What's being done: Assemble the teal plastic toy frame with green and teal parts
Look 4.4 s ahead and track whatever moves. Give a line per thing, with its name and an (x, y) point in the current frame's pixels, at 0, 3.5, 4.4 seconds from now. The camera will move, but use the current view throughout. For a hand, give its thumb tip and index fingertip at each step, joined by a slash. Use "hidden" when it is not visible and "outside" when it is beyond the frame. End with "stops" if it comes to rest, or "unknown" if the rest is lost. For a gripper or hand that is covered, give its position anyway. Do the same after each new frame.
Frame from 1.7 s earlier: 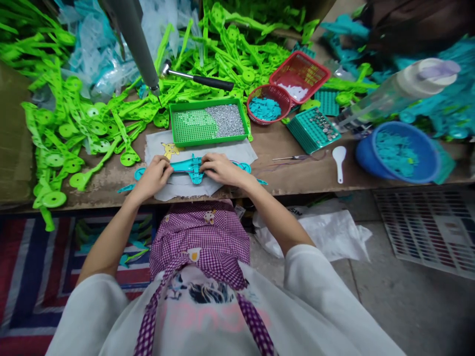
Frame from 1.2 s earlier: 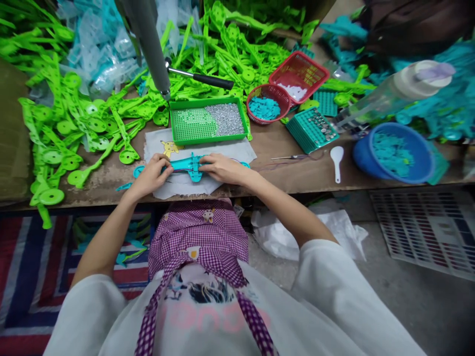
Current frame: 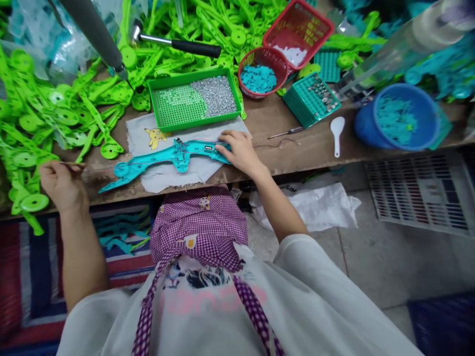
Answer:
left hand: (55, 155)/(54, 166) (152, 202)/(148, 200) (144, 146)/(148, 146)
right hand: (218, 146)/(217, 143) (205, 149)/(200, 147) (189, 145)/(187, 141)

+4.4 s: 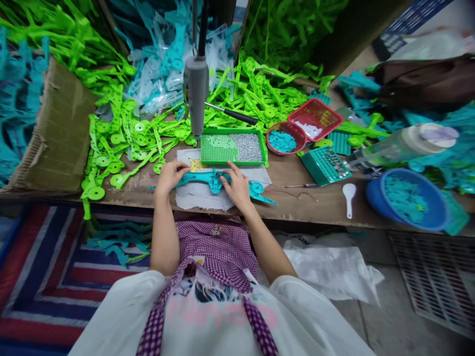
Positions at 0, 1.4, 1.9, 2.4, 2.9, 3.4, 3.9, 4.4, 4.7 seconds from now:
green plastic arm with round end: hidden hidden hidden hidden hidden hidden (178, 206) (216, 191) (206, 176)
left hand: (188, 169)/(191, 169) (149, 176)/(148, 173) (151, 166)/(150, 168) (109, 98)/(92, 81) (83, 84)/(82, 82) (110, 153)/(114, 157) (143, 186)/(148, 188) (187, 179)/(190, 173) (184, 175)/(190, 173)
right hand: (223, 176)/(221, 173) (209, 189)/(210, 174) (213, 191)/(212, 177) (214, 191)/(212, 178) (214, 191)/(211, 178) (216, 175)/(214, 167) (203, 202)/(201, 205) (232, 193)/(233, 196) (225, 182)/(224, 185)

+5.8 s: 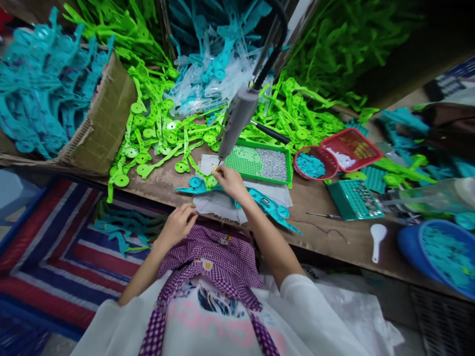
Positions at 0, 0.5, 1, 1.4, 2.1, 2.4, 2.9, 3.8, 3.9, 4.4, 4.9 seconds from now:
teal plastic toy frame: (241, 195) (244, 196) (245, 196) (245, 196) (246, 197) (247, 199) (251, 196) stops
green plastic arm with round end: (203, 175) (189, 177) (190, 177) (188, 179) (188, 181) (193, 177) (196, 171) stops
left hand: (193, 215)/(195, 215) (190, 201)/(190, 195) (197, 217)/(199, 212) (191, 200)/(188, 189) (193, 200)/(193, 189) (193, 200)/(194, 192) (191, 197)/(191, 188) (193, 185)/(195, 177) (195, 187)/(196, 180) (196, 197)/(200, 192) (199, 208)/(206, 203)
right hand: (213, 173)/(213, 175) (198, 181)/(199, 181) (204, 183)/(202, 184) (198, 185)/(198, 183) (201, 185)/(200, 183) (203, 186)/(203, 185) (218, 177)/(213, 174) (292, 180)/(291, 180) (294, 182)/(294, 183) (298, 128)/(296, 127) (364, 92)/(349, 105)

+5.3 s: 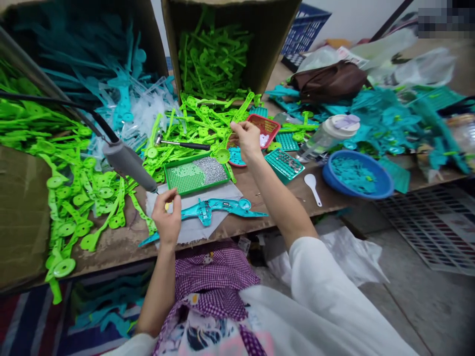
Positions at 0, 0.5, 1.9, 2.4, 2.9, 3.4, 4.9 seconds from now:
green plastic arm with round end: (235, 124) hidden (179, 217) (226, 227) (302, 203) (306, 191) (257, 186)
left hand: (176, 196)/(175, 190) (186, 207)/(189, 202) (199, 233)/(190, 229) (204, 259)/(200, 241) (238, 201)/(237, 199) (240, 199)/(240, 198) (229, 217)/(233, 218)

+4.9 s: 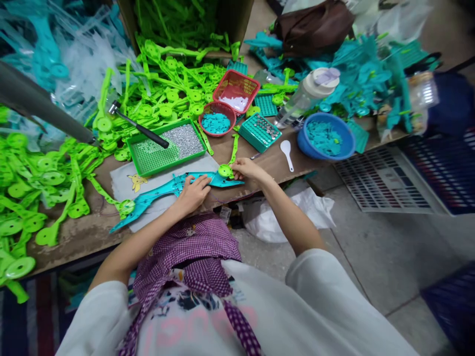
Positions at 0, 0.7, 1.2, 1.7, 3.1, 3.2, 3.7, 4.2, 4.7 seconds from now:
teal plastic toy frame: (178, 184) (178, 183) (177, 184) (178, 184) (186, 188) (185, 188) (177, 194) stops
green plastic arm with round end: (233, 156) (235, 158) (232, 157) (232, 158) (222, 164) stops
left hand: (206, 190)/(210, 192) (205, 190)/(209, 192) (206, 190)/(208, 192) (206, 191)/(210, 192) (119, 225)/(118, 227) (112, 228)/(114, 231) (129, 229)/(134, 222) (106, 228)/(104, 221) (103, 204)/(107, 204)
right hand: (225, 167)/(231, 167) (229, 167)/(232, 169) (227, 167)/(229, 170) (229, 165)/(229, 166) (167, 207)/(164, 197) (166, 208)/(164, 199) (106, 217)/(106, 208) (112, 218)/(122, 216) (105, 205)/(109, 206)

